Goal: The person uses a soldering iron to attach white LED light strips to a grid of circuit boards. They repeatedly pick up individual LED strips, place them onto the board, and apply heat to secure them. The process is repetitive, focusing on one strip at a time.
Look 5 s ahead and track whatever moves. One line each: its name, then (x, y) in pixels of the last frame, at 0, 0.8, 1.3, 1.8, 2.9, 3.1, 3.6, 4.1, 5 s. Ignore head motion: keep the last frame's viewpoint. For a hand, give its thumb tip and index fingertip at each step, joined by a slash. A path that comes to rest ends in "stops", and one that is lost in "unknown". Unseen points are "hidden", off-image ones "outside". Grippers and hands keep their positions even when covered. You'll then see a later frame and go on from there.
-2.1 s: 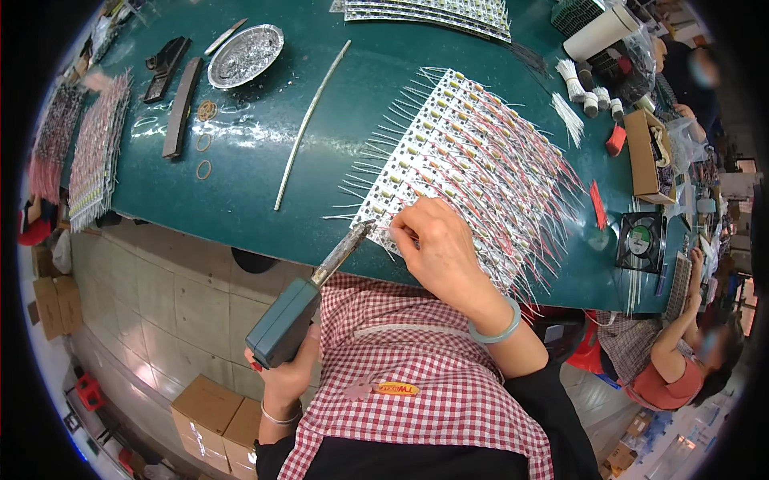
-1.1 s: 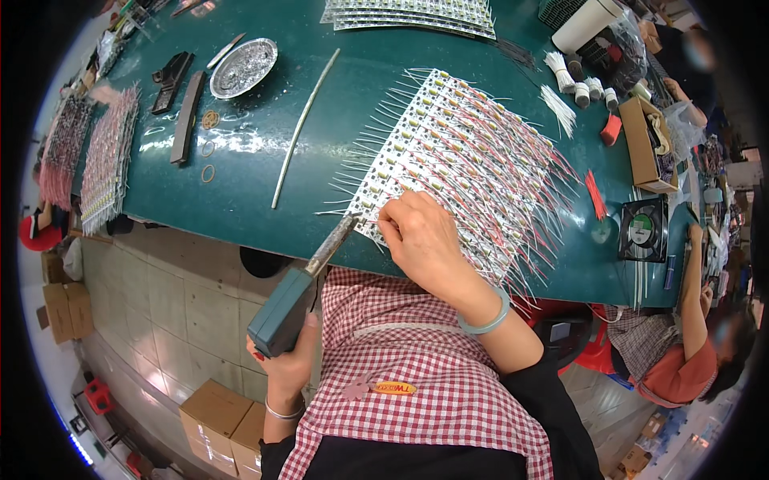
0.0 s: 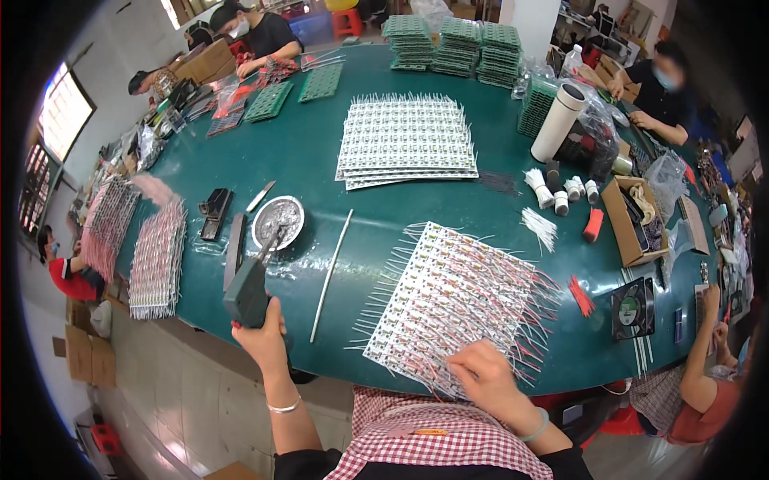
dark green soldering gun: (252, 284) (297, 290) (302, 293) (296, 293) (295, 294) (296, 297) (301, 299) (328, 280) (404, 269)
small bunch of short white wires: hidden hidden hidden hidden (537, 227) (538, 228) hidden hidden (447, 234)
left hand: (275, 297)/(266, 296) (320, 310)/(300, 293) (329, 312)/(309, 297) (317, 312)/(303, 300) (315, 313)/(299, 301) (315, 315)/(300, 301) (325, 317)/(305, 301) (354, 301)/(329, 279) (410, 286)/(404, 279)
right hand: (454, 365)/(455, 362) (544, 249)/(547, 246) (539, 243)/(544, 224) (538, 236)/(539, 235) (544, 229)/(540, 227) (545, 228)/(544, 227) (526, 244)/(527, 246) (522, 242)/(520, 240) (460, 251)/(453, 234)

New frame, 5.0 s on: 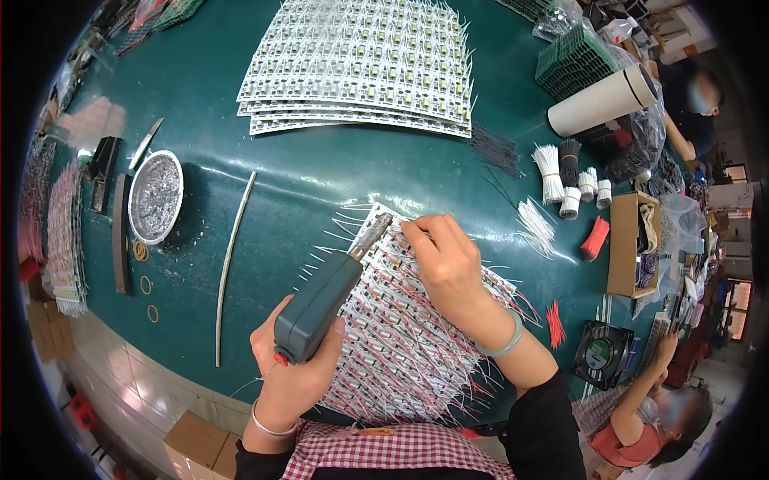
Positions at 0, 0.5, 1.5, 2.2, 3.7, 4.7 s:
dark green soldering gun: (328, 292) (334, 290) (297, 311) (323, 310) (305, 325) (298, 329)
small bunch of short white wires: (402, 221) (402, 222) (396, 241) hidden (386, 253) (386, 253)
left hand: (336, 321)/(326, 310) (342, 317)/(333, 314) (313, 338)/(295, 324) (329, 337)/(321, 323) (314, 352)/(302, 337) (311, 353)/(298, 339)
right hand: (418, 248)/(411, 225) (419, 248)/(409, 224) (414, 265)/(407, 243) unknown

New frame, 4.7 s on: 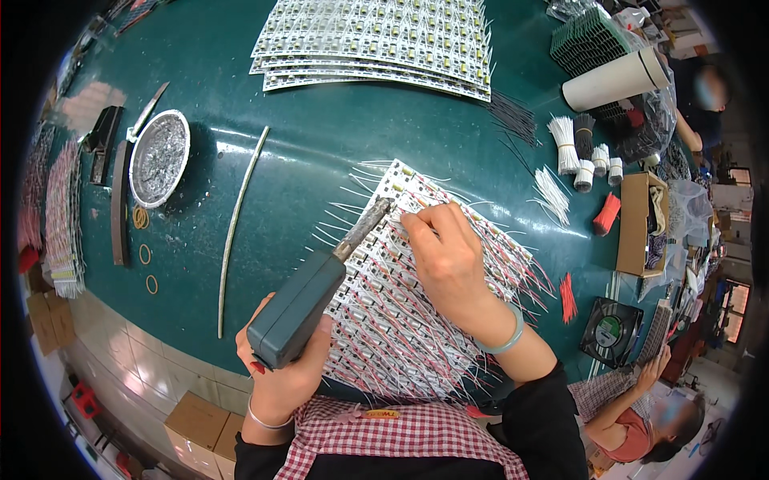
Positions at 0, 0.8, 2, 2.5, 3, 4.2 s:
dark green soldering gun: (310, 292) (309, 305) (302, 310) (304, 320) (309, 321) (223, 328)
small bunch of short white wires: (404, 214) (395, 229) (397, 230) (389, 243) stops
left hand: (323, 318)/(309, 302) (318, 333)/(307, 317) (315, 336)/(300, 319) (312, 346)/(301, 330) (313, 347)/(304, 335) (239, 341)/(214, 328)
right hand: (418, 240)/(409, 218) (412, 255)/(400, 235) (412, 256)/(403, 234) (404, 266)/(393, 250) stops

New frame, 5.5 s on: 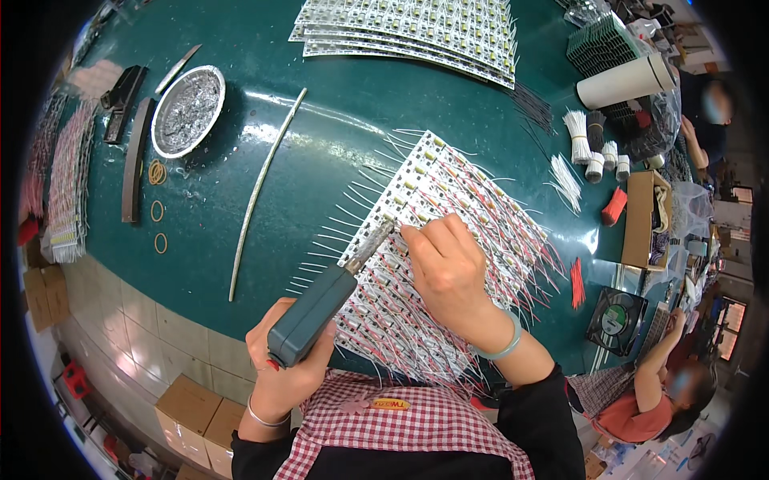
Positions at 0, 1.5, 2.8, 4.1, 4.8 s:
dark green soldering gun: (323, 301) (308, 315) (295, 327) (291, 332) (295, 343)
small bunch of short white wires: (402, 226) (393, 243) (385, 257) (387, 256) (375, 271)
left hand: (327, 325)/(320, 316) (315, 338)/(307, 325) (305, 349)/(296, 332) (303, 354)/(293, 340) (300, 362)/(290, 352)
right hand: (418, 254)/(410, 231) (408, 256)/(399, 246) (400, 276)/(393, 265) (399, 271)/(394, 265) (388, 290)/(380, 278)

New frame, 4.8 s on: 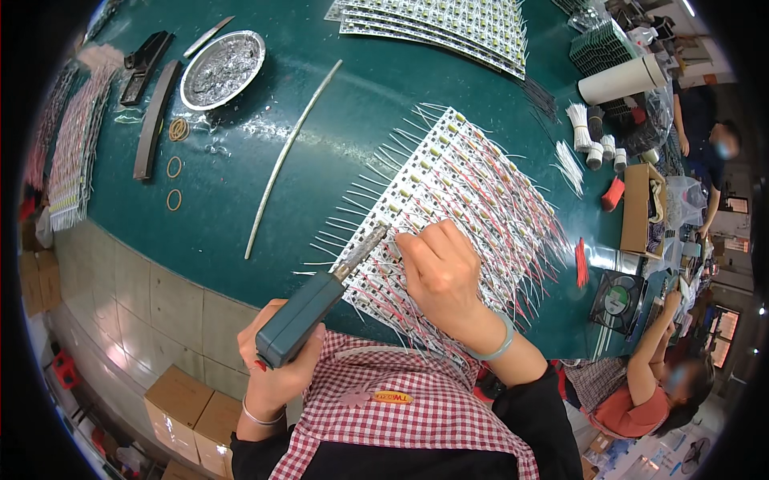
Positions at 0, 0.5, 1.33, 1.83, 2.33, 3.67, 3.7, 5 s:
dark green soldering gun: (312, 305) (314, 303) (316, 301) (300, 305) (300, 314) (306, 315) (306, 315) (171, 219)
small bunch of short white wires: (398, 234) (396, 233) (397, 233) (398, 232) (390, 246) (387, 246) (388, 246) hidden
left hand: (316, 327)/(307, 314) (318, 325)/(310, 314) (319, 324)/(312, 314) (312, 331)/(299, 314) (308, 339)/(299, 324) (308, 335)/(303, 326) (309, 335)/(305, 326) (204, 240)/(186, 216)
right hand: (409, 254)/(404, 240) (408, 251)/(404, 240) (407, 245)/(403, 240) (408, 244)/(404, 240) (398, 257)/(400, 259) (398, 259)/(398, 259) (398, 260)/(398, 260) (551, 185)/(553, 182)

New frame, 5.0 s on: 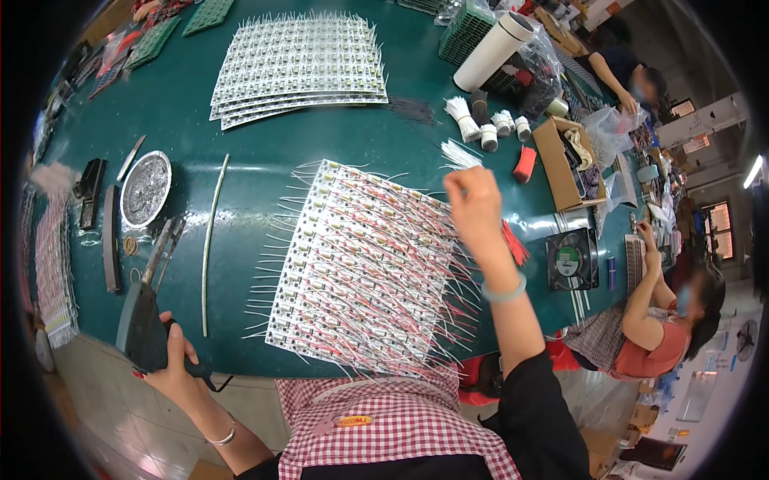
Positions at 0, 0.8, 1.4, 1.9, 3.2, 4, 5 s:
dark green soldering gun: (145, 316) (157, 344) (165, 367) (192, 375) (257, 382) (267, 379) (266, 360)
small bunch of short white wires: hidden hidden hidden (381, 188) (314, 315) (312, 322) (295, 387)
left hand: (173, 326)/(155, 311) (185, 355)/(166, 339) (195, 375)/(172, 362) (220, 385)/(197, 369) (275, 398)/(263, 388) (281, 394)/(270, 385) (294, 379)/(270, 356)
right hand: (448, 186)/(449, 182) (491, 151)/(491, 146) (455, 162)/(452, 162) (402, 208)/(392, 205) (329, 324)/(315, 320) (326, 325)/(321, 324) (307, 383)/(300, 378)

